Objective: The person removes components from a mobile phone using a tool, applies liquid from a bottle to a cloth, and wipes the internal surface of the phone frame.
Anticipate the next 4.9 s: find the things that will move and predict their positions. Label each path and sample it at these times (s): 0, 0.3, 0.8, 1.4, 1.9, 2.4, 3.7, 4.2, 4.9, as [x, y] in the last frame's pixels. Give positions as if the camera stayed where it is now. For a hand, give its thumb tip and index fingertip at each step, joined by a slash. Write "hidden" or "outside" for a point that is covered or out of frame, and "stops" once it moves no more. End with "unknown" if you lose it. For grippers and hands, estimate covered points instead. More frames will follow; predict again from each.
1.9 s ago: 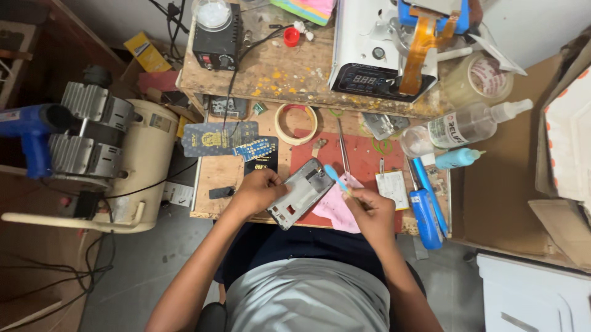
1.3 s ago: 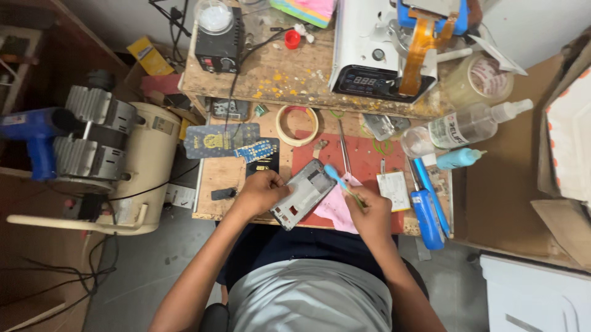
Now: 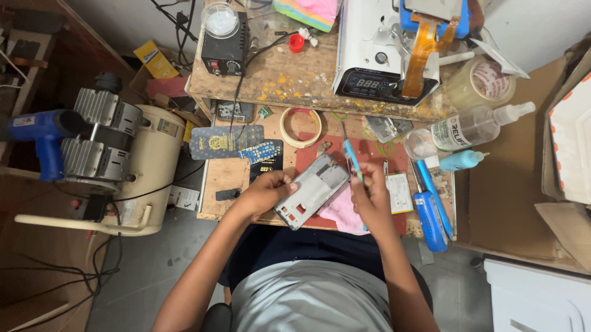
gray phone frame: [312, 191] [316, 179] [321, 179] [304, 159] [305, 159] [301, 162] [292, 167] [295, 170] [297, 169]
blue and green toothbrush: [357, 172] [342, 197] [336, 218] [384, 151] [363, 148] stops
metal tweezers: [344, 136] [344, 136] [344, 136] [344, 136] [341, 147] [359, 148] [329, 152] stops
left hand: [298, 186]/[293, 191] [299, 186]/[298, 180] [287, 192]/[300, 170] [296, 190]/[302, 169] [310, 191]/[311, 170] [306, 191]/[306, 175] [306, 193]/[307, 179] [309, 193]/[312, 181] [311, 185]/[311, 185]
right hand: [353, 180]/[356, 169] [342, 206]/[342, 189] [339, 225]/[336, 210] [386, 165]/[386, 139] [350, 166]/[355, 167] [369, 165]/[372, 166] [384, 167]/[395, 169] [357, 179]/[357, 173] [330, 185]/[331, 180]

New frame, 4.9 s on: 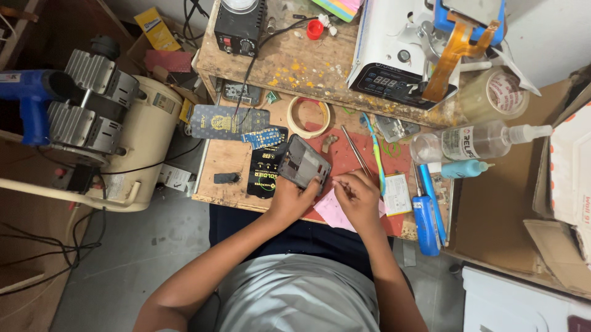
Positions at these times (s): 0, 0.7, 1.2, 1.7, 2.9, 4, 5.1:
gray phone frame: [304, 163] [301, 169] [303, 169] [305, 168] [311, 129] [327, 146] [325, 153]
small metal blade: hidden hidden hidden hidden [346, 180] [332, 195] [332, 194]
left hand: [317, 181]/[316, 181] [315, 181]/[312, 178] [315, 183]/[313, 179] [316, 183]/[314, 175] [272, 134]/[352, 121] [300, 147]/[356, 147] [298, 145]/[349, 154]
right hand: [336, 183]/[337, 178] [330, 183]/[331, 177] [330, 188]/[329, 183] [328, 189]/[330, 186] [348, 184]/[351, 178] [344, 195]/[344, 191] [337, 193]/[339, 189]

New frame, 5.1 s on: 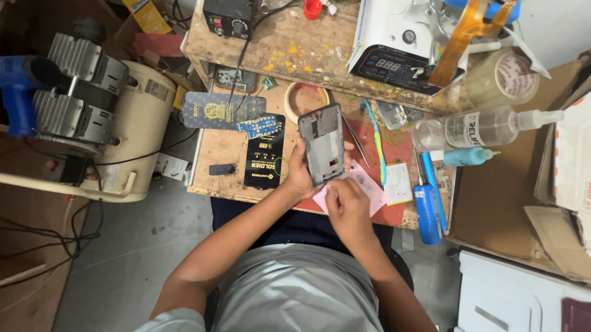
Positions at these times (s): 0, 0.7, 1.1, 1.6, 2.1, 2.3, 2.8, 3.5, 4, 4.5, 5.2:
gray phone frame: [322, 143] [323, 141] [324, 143] [334, 145] [333, 147] [335, 148] [343, 161] [346, 167] [347, 165] [345, 173] [341, 155]
small metal blade: [330, 185] [339, 175] [322, 187] [334, 192] hidden hidden hidden hidden hidden hidden hidden
left hand: [293, 135]/[347, 144] [294, 136]/[342, 137] [295, 134]/[343, 137] [307, 128]/[349, 138] [313, 131]/[351, 145] [313, 131]/[350, 144] [327, 141]/[352, 154] [332, 146]/[357, 161] [332, 146]/[358, 161] [336, 151]/[360, 167] [316, 138]/[356, 149]
right hand: [335, 184]/[336, 180] [337, 182]/[337, 180] [334, 183]/[335, 181] [330, 191]/[332, 187] [324, 193]/[324, 187] [321, 188]/[320, 183] [335, 166]/[334, 161] [337, 182]/[334, 170] [324, 200]/[321, 187] [359, 147]/[360, 146] [369, 139]/[369, 137]

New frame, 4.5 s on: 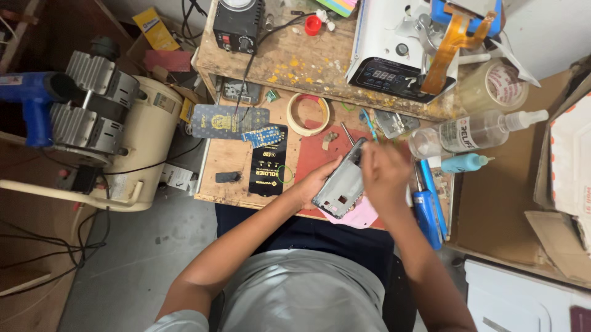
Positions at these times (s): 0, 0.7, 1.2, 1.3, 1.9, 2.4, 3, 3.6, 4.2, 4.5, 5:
gray phone frame: [347, 180] [343, 162] [346, 166] [346, 168] [347, 163] [342, 163] [342, 168] stops
small metal blade: hidden hidden hidden hidden hidden [346, 176] hidden hidden hidden hidden [336, 191]
left hand: [338, 158]/[361, 174] [319, 146]/[357, 156] [337, 159]/[355, 161] [340, 163]/[358, 165] [338, 155]/[357, 157] [325, 145]/[353, 150] [328, 145]/[357, 151] [333, 147]/[359, 157] [333, 147]/[361, 162] [330, 146]/[358, 162] [330, 143]/[359, 150]
right hand: [359, 153]/[361, 152] [369, 146]/[370, 144] [371, 163]/[371, 156] [371, 164]/[371, 156] [351, 192]/[351, 184] [354, 177]/[353, 170] [356, 183]/[355, 177] [358, 188]/[358, 182] [358, 185]/[360, 183] [357, 185]/[357, 180] [341, 195]/[342, 189]

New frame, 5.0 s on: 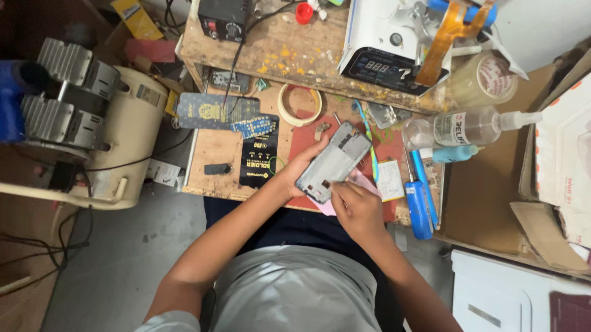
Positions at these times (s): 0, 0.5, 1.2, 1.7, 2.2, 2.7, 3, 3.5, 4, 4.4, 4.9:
left hand: [324, 134]/[353, 141] [329, 137]/[356, 149] [323, 132]/[352, 146] [326, 136]/[352, 148] [326, 136]/[352, 147] [330, 139]/[355, 152] [330, 138]/[354, 149] [329, 139]/[356, 155] [329, 140]/[356, 155] [329, 138]/[352, 151] [331, 140]/[356, 157]
right hand: [336, 187]/[336, 181] [347, 186]/[346, 179] [336, 187]/[337, 182] [345, 182]/[345, 177] [342, 183]/[342, 177] [351, 174]/[353, 173] [355, 170]/[356, 166] [359, 169]/[361, 170] [364, 161]/[364, 161] [358, 164]/[360, 163] [360, 163]/[361, 163]

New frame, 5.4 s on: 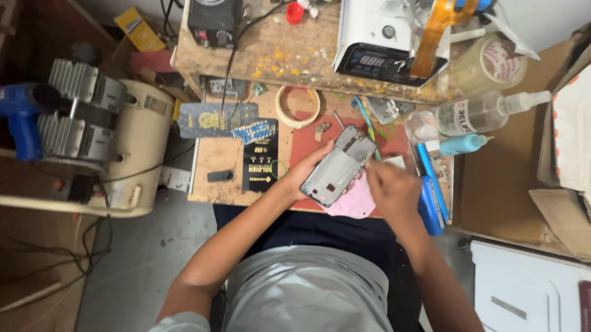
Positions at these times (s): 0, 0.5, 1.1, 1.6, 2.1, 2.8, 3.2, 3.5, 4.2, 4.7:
small metal blade: hidden [355, 166] hidden hidden hidden hidden hidden hidden [349, 182] [341, 189]
right hand: [365, 172]/[365, 169] [360, 172]/[361, 164] [353, 190]/[356, 188] [357, 187]/[363, 190] [357, 188]/[364, 192] [353, 188]/[363, 194] [351, 189]/[359, 194] [347, 195]/[351, 197] [351, 186]/[357, 187] [350, 187]/[355, 188]

